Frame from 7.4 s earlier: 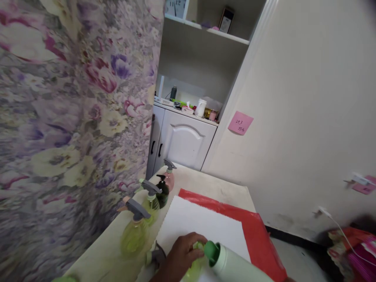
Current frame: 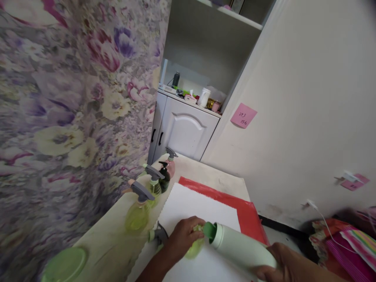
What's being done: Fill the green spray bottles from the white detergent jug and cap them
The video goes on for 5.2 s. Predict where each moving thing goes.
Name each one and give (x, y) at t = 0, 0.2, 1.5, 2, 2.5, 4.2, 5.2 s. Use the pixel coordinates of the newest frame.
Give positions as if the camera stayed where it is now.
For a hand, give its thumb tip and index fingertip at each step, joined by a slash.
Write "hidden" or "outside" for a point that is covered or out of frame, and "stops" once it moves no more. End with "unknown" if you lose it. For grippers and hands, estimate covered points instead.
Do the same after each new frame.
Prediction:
white detergent jug: hidden hidden (244, 251) (245, 242) (247, 234) (230, 215) (230, 215)
green spray bottle: (194, 244) (194, 245) (194, 243) (193, 243) (194, 241) hidden (197, 274)
grey trigger spray head: (159, 234) (159, 234) (159, 234) (159, 234) (159, 234) (161, 240) (174, 231)
left hand: (202, 235)/(207, 228) (201, 235)/(206, 228) (202, 235)/(207, 227) (202, 235)/(206, 229) (199, 236)/(206, 227) (151, 238)/(161, 235) (160, 237)/(162, 225)

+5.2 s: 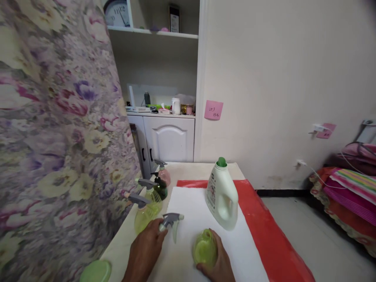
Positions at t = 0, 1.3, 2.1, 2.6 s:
grey trigger spray head: (171, 221) (213, 229) (200, 223) (195, 217)
left hand: (162, 230)/(164, 222) (210, 236)/(209, 229) (202, 228)/(202, 220) (200, 225)/(198, 222)
right hand: (204, 267)/(210, 231) (199, 262)/(207, 230) (201, 271)/(206, 230) (200, 278)/(204, 237)

